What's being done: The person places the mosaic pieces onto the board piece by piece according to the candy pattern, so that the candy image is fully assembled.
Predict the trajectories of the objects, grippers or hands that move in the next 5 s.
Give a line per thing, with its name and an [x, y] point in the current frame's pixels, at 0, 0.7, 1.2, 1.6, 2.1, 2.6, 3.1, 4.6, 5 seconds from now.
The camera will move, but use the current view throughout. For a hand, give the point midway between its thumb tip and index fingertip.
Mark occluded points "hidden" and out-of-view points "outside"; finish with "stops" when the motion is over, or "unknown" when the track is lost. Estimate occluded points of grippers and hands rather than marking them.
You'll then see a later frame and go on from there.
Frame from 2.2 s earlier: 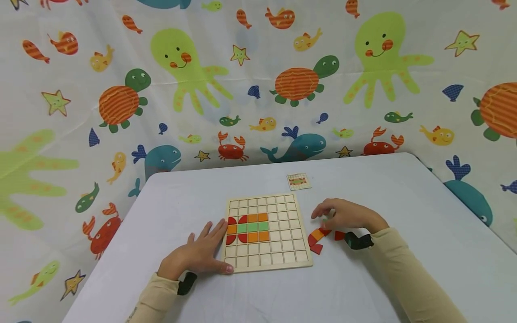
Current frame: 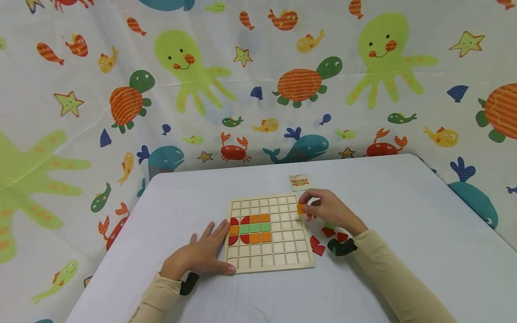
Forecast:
orange square tile: [301, 209] [286, 208] [285, 207] [301, 210] [311, 222] stops
red quarter-circle tile: [328, 231] [328, 231] [328, 231] [328, 231] [328, 231] [328, 231] [327, 229] [281, 205] [276, 209]
right hand: [297, 208] [281, 206] [280, 206] [296, 210] [307, 222] [316, 225] [319, 233] [276, 205] [272, 209]

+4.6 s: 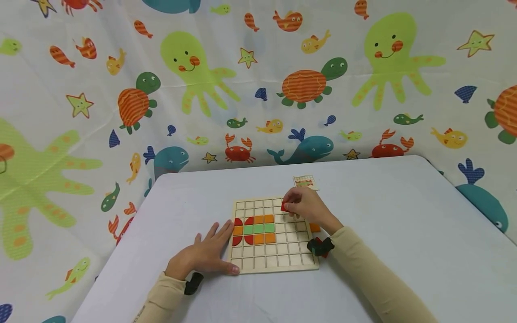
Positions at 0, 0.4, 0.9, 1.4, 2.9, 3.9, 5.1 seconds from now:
light green square tile: hidden [334, 222] [334, 222] [334, 222] hidden [334, 221] [326, 214]
red quarter-circle tile: [285, 206] [280, 211] [279, 217] stops
right hand: [280, 206] [276, 210] [274, 216] [274, 217] [287, 214] [323, 218] [320, 212]

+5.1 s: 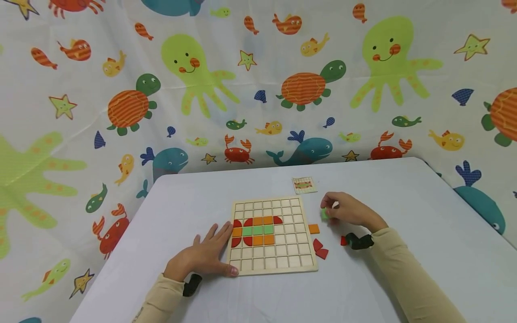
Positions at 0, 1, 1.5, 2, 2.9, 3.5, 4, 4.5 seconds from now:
light green square tile: [325, 214] [301, 213] [292, 218] [286, 225] [280, 228] stops
right hand: [319, 213] [296, 212] [288, 217] [281, 224] [276, 228] stops

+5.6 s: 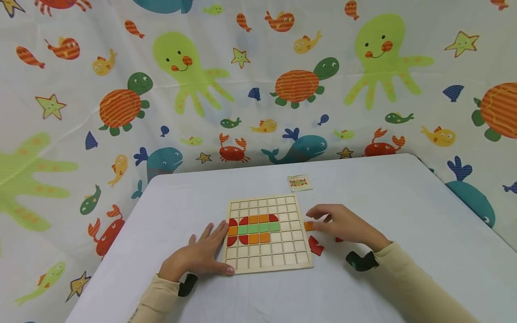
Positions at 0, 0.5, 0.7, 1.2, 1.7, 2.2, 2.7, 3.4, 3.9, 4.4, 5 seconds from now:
red quarter-circle tile: [339, 240] [339, 240] [340, 238] [337, 235] [329, 228] [317, 224] [304, 225] [286, 226] [277, 233] [275, 236] [274, 237]
right hand: [305, 223] [332, 235] [333, 239] [331, 236] [323, 229] [312, 223] [297, 224] [282, 225] [273, 233] [271, 236] [269, 238]

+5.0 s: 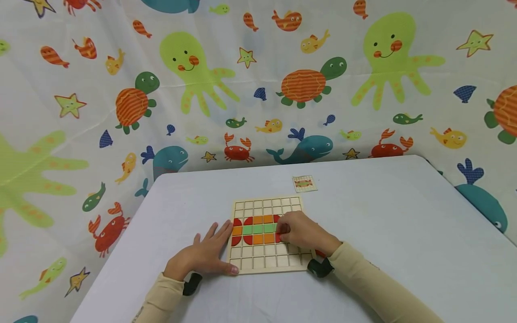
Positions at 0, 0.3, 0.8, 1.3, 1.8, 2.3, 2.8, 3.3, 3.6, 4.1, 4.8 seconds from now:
red quarter-circle tile: [317, 243] [317, 243] [317, 243] [317, 243] [317, 243] [317, 243] [319, 244] [320, 236] [317, 229] [309, 218] [297, 213]
right hand: [273, 238] [273, 238] [274, 234] [289, 225] [307, 235] [313, 246] [315, 246] [315, 237] [313, 229] [304, 217] [293, 211]

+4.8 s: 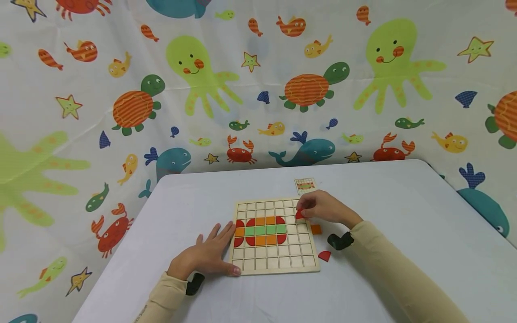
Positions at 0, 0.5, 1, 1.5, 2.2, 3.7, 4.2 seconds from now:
red quarter-circle tile: [300, 215] [294, 217] [289, 219] stops
right hand: [295, 213] [289, 216] [286, 218] [285, 219] [285, 219] [308, 228] [308, 227]

